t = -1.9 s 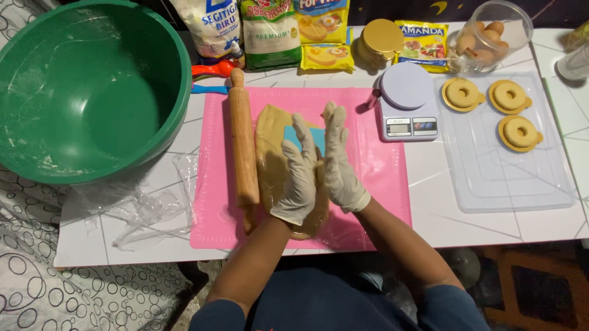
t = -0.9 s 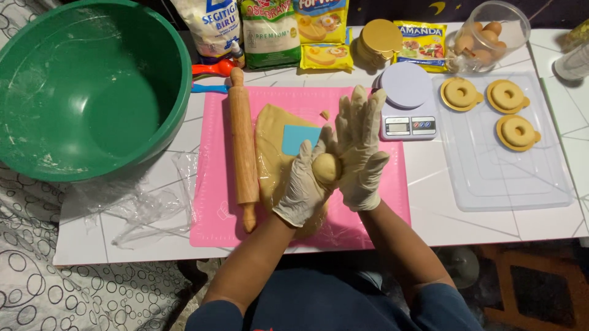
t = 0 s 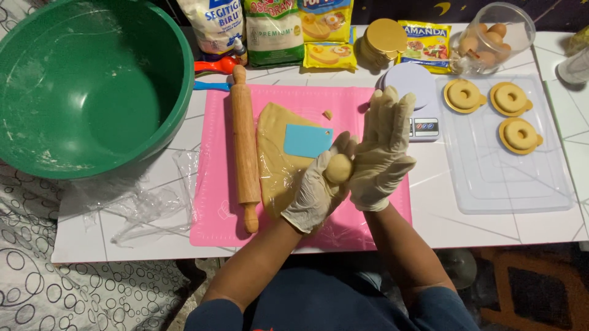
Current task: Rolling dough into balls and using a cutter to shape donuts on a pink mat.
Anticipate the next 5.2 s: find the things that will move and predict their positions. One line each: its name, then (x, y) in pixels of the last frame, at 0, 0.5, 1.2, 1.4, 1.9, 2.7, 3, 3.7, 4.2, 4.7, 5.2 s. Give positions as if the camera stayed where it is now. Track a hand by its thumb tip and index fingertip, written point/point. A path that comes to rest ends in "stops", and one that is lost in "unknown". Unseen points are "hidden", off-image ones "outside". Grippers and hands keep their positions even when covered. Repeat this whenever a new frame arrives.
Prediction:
small dough ball: (338, 168) (333, 168) (339, 170) (338, 169) (334, 169) (307, 173) (304, 173) (304, 176) (310, 176) (332, 175) (348, 172)
round gold cake board: (387, 35) (387, 35) (387, 35) (387, 35) (387, 35) (387, 35) (381, 31) (387, 30) (364, 152) (358, 165) (358, 165)
left hand: (328, 151)/(343, 134) (323, 154)/(340, 136) (309, 149)/(340, 138) (304, 147)/(334, 145) (301, 146)/(330, 149) (273, 154)/(309, 144) (269, 156)/(305, 143) (270, 158)/(305, 143) (276, 158)/(312, 145) (301, 153)/(334, 146) (322, 146)/(345, 146)
right hand: (419, 167)/(406, 100) (422, 158)/(396, 101) (405, 174)/(384, 106) (399, 180)/(379, 105) (351, 141)/(364, 98) (406, 36)/(414, 42) (390, 45)/(405, 43) (401, 38)/(418, 35) (385, 145)/(386, 146) (343, 188)/(347, 148) (343, 187)/(342, 148)

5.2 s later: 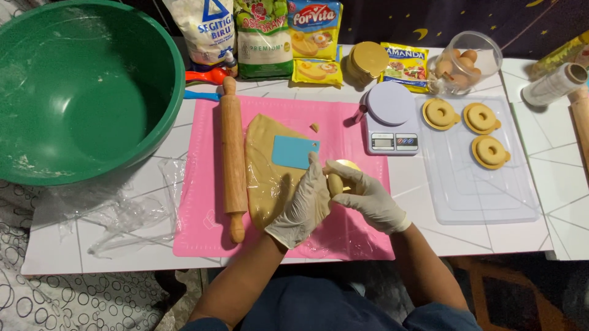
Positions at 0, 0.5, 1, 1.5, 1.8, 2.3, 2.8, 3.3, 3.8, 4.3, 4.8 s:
small dough ball: (334, 184) (350, 177) (345, 178) stops
left hand: (310, 158)/(332, 159) (336, 186)/(333, 166) (323, 194)/(324, 177) (330, 200)/(329, 181) (329, 200)/(329, 180) (327, 203)/(330, 181) (325, 204)/(329, 183) (327, 205)/(330, 183) (326, 206)/(329, 183) (324, 208)/(329, 183) (326, 203)/(330, 183)
right hand: (329, 198)/(329, 161) (344, 186)/(347, 158) (349, 196)/(358, 156) (337, 204)/(353, 163) (338, 200)/(349, 164) (335, 199)/(344, 164) (337, 201)/(337, 171) (346, 194)/(337, 169) (348, 183)/(337, 165) (338, 193)/(331, 170) (339, 199)/(333, 173)

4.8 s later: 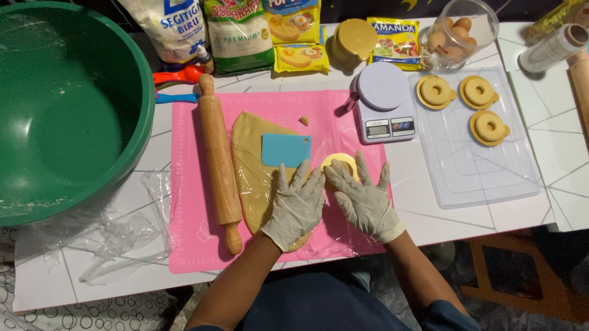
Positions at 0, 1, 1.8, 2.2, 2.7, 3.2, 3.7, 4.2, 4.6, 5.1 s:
right hand: (336, 195)/(327, 169) (332, 207)/(333, 174) (341, 199)/(342, 167) (344, 195)/(342, 166) (346, 187)/(344, 160) (343, 187)/(339, 160) (344, 181)/(338, 156) (343, 176)/(335, 152) (341, 173)/(333, 150) (335, 177)/(327, 154)

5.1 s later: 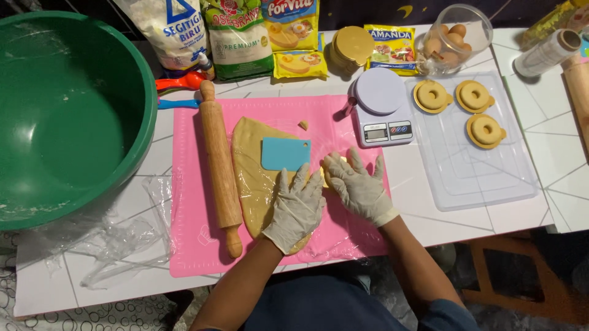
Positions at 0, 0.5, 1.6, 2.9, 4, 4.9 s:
right hand: (335, 181)/(327, 159) (331, 187)/(323, 162) (331, 197)/(322, 172) (341, 200)/(337, 173) (347, 187)/(342, 161) (337, 182)/(331, 157)

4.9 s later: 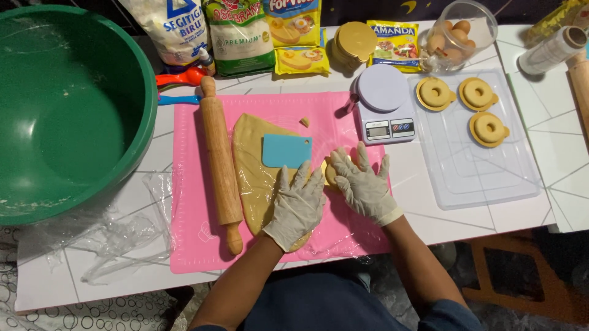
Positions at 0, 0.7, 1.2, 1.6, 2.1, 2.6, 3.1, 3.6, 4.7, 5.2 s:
right hand: (338, 179)/(332, 154) (334, 180)/(326, 155) (331, 185)/(323, 160) (332, 187)/(324, 163) (334, 190)/(326, 164) (334, 197)/(327, 172) (338, 195)/(333, 169) (334, 188)/(327, 162) (345, 180)/(335, 160) (344, 179)/(342, 154)

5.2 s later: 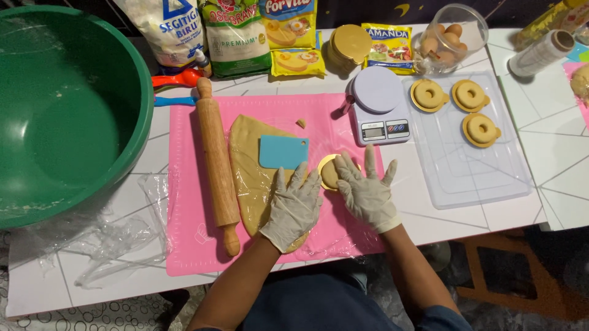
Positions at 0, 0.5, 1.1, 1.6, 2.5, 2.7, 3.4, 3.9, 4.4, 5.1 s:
right hand: (340, 181)/(338, 155) (335, 181)/(331, 157) (331, 181)/(324, 157) (328, 188)/(320, 164) (330, 195)/(323, 171) (330, 197)/(325, 172) (335, 193)/(331, 169) (342, 189)/(337, 165) (344, 181)/(339, 157) (334, 177)/(329, 154)

